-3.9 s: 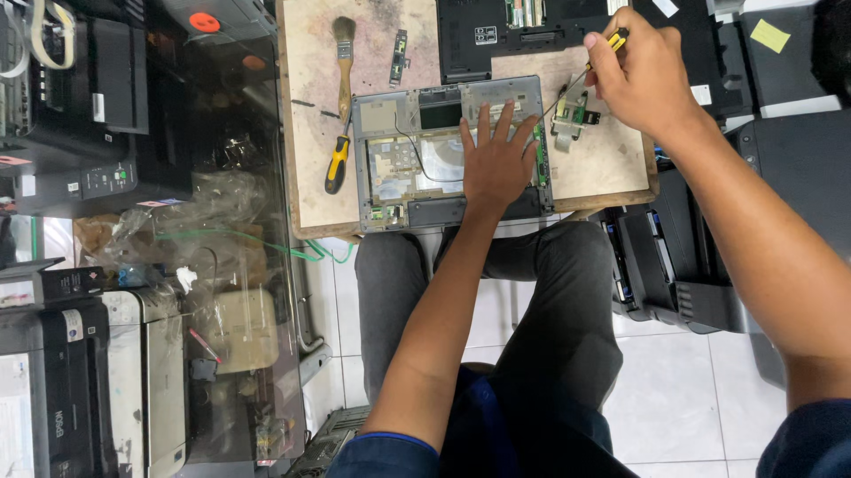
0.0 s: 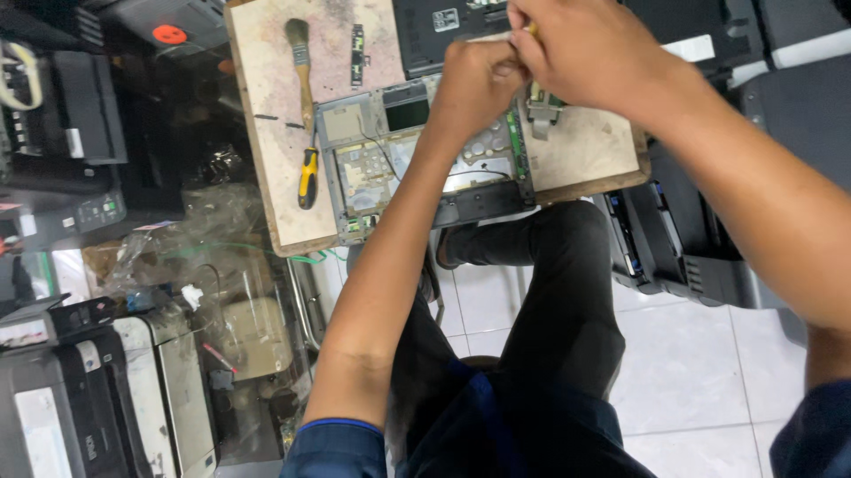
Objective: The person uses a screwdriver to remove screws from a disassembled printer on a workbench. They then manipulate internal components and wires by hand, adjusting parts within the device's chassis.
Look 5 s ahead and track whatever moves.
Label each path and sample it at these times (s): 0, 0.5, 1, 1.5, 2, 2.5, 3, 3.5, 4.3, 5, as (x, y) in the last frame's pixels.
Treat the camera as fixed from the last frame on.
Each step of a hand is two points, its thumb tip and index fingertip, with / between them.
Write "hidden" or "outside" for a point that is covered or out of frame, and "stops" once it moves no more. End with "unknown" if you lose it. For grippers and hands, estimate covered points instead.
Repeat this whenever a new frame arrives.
long thin screwdriver with yellow striped handle: (529, 32) (524, 48) (519, 34) (531, 55) (529, 48) (487, 38) (378, 72) (326, 109) (361, 91) (372, 103)
left hand: (520, 66)/(501, 81) (512, 69)/(504, 87) (517, 71)/(490, 90) (536, 70)/(539, 73) (520, 74)/(526, 89) (509, 67)/(506, 59) (398, 72)/(400, 69) (343, 122)/(355, 111) (390, 134)/(394, 133) (379, 139)/(372, 124)
right hand: (520, 36)/(526, 28) (518, 49)/(538, 9) (508, 39)/(516, 31) (543, 40)/(532, 36) (537, 58)/(508, 37) (526, 29)/(526, 12) (484, 114)/(481, 98) (443, 88)/(436, 94) (309, 129)/(309, 131) (360, 93)/(372, 97)

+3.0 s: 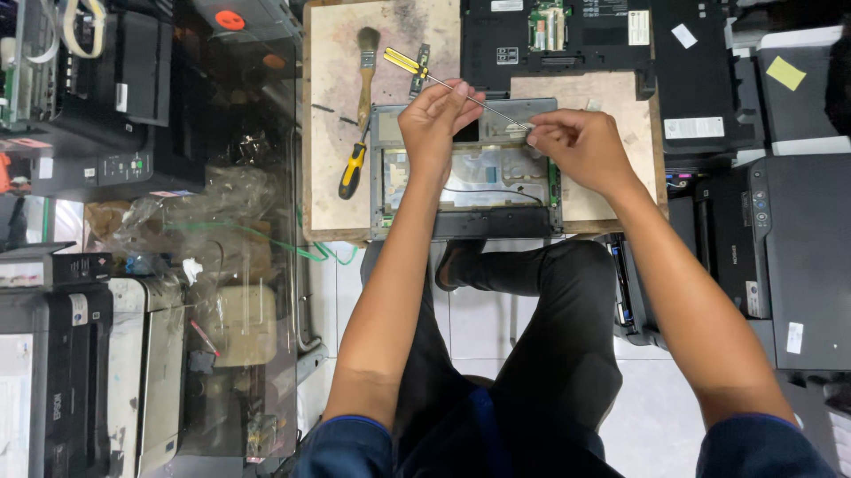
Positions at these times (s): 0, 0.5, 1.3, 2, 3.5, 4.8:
long thin screwdriver with yellow striped handle: (444, 85) (386, 110) (412, 102) (427, 113) (577, 136) (571, 136)
left hand: (464, 88)/(464, 86) (400, 124)/(410, 116) (431, 146)/(433, 146) (428, 146)/(424, 131) (460, 160)/(457, 152) (460, 161)/(456, 153)
right hand: (531, 139)/(530, 125) (498, 110)/(491, 114) (355, 128)/(354, 130) (417, 102)/(425, 108) (566, 152)/(577, 141) (557, 150)/(569, 153)

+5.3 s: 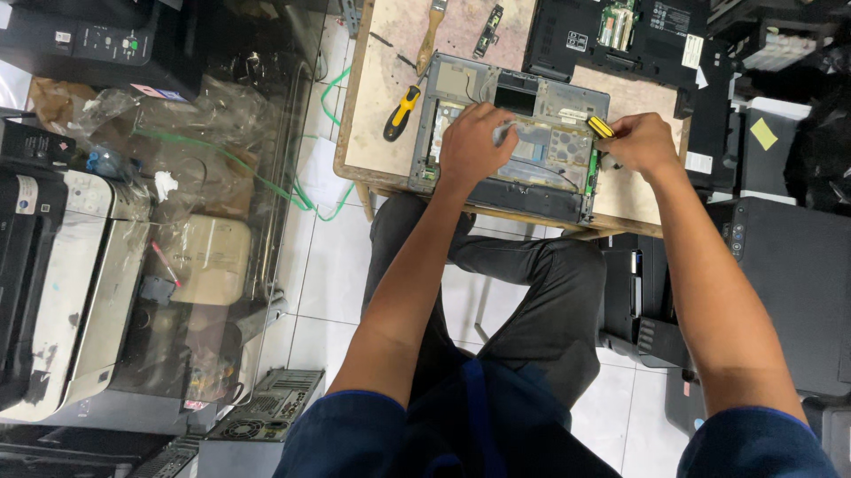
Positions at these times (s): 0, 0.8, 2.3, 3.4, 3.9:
long thin screwdriver with yellow striped handle: (609, 134) (607, 134) (416, 24) (542, 109) (524, 140)
narrow green circuit board: (592, 171) (591, 171) (401, 71) (379, 87) (379, 87)
left hand: (514, 130)/(512, 122) (515, 130)/(511, 122) (506, 126)/(498, 122) (435, 139)/(449, 131) (454, 180)/(445, 157)
right hand: (600, 144)/(605, 135) (595, 146)/(602, 136) (406, 33)/(414, 38) (534, 99)/(536, 109) (523, 124)/(532, 135)

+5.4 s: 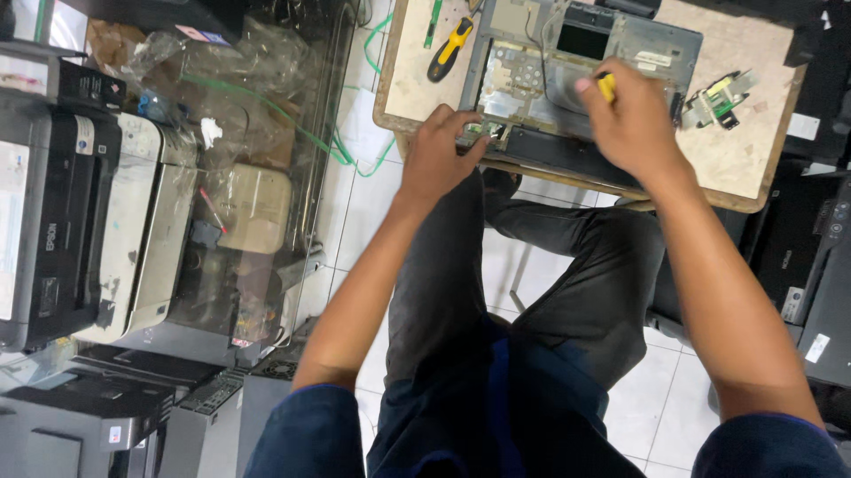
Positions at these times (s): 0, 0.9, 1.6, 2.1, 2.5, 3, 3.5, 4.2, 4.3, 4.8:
long thin screwdriver with yellow striped handle: (594, 92) (557, 120) (604, 147) (598, 157) (696, 100) (563, 114) (555, 117) (540, 118) (545, 117) (527, 105)
left hand: (482, 138)/(480, 119) (474, 146)/(470, 122) (469, 133)/(475, 136) (485, 137)/(471, 137) (475, 131)/(489, 121) (469, 140)/(476, 129) (465, 144)/(479, 133) (488, 100)/(488, 109) (487, 98)/(490, 105) (489, 100)/(485, 100)
right hand: (580, 85)/(591, 100) (536, 114)/(561, 131) (647, 126)/(641, 146) (641, 138)/(626, 155) (662, 92)/(651, 112) (518, 155)/(505, 141) (506, 158)/(510, 153) (524, 108)/(510, 107) (527, 107)/(508, 99) (524, 109)/(509, 98)

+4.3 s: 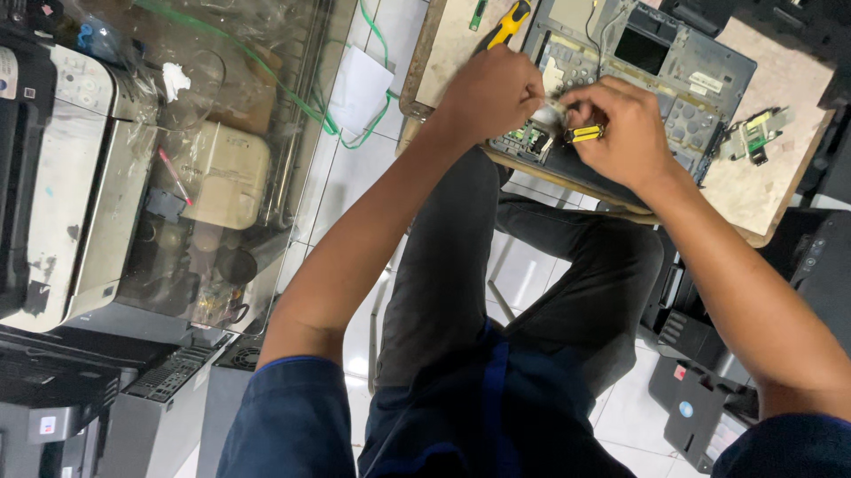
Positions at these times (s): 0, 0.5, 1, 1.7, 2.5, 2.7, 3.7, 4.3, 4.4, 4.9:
long thin screwdriver with yellow striped handle: (598, 131) (574, 111) (575, 109) (563, 157) (567, 178) (580, 170) (695, 149) (649, 140) (649, 141) (652, 126)
left hand: (533, 97)/(535, 106) (530, 97)/(527, 97) (531, 99)/(539, 104) (521, 117)/(537, 104) (535, 146)/(533, 101) (536, 136)/(533, 100) (541, 157)/(543, 159) (541, 152)/(549, 151) stops
right hand: (580, 117)/(560, 104) (568, 114)/(556, 100) (567, 111)/(560, 100) (550, 160)/(548, 145) (554, 177)/(550, 156) (564, 168)/(561, 156) (711, 137)/(702, 152) (681, 110)/(656, 135) (683, 103)/(656, 136) (683, 81)/(660, 127)

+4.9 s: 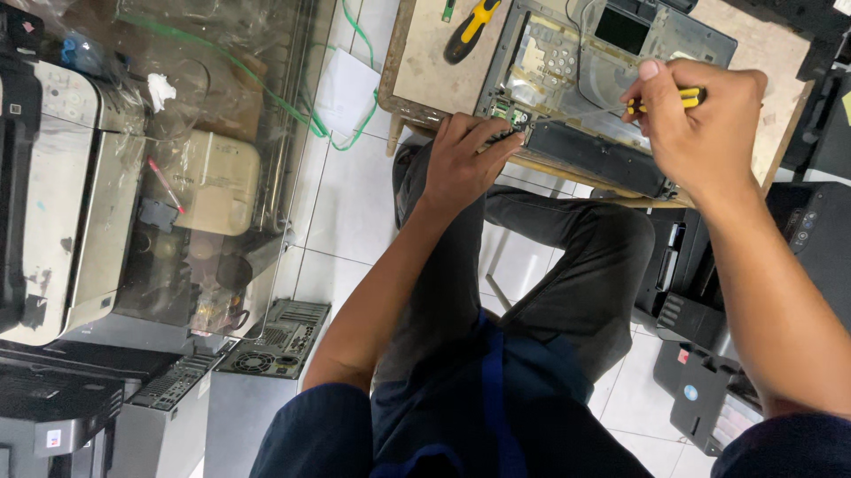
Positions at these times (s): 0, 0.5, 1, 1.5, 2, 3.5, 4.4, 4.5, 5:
long thin screwdriver with yellow striped handle: (622, 106) (619, 101) (612, 103) (616, 102) (615, 100) (594, 75) (573, 47) (561, 47) (524, 27)
left hand: (518, 141)/(522, 138) (518, 142)/(522, 139) (519, 144)/(521, 139) (519, 145)/(521, 139) (520, 144)/(520, 140) (581, 115)/(557, 101) (570, 79)/(565, 82) (566, 74)/(562, 71) (538, 54)/(538, 47)
right hand: (649, 59)/(631, 107) (637, 53)/(623, 103) (633, 55)/(617, 104) (635, 52)/(621, 104) (636, 50)/(624, 105) (592, 75)/(582, 71) (610, 52)/(606, 48) (575, 91)/(559, 96) (517, 114)/(519, 108)

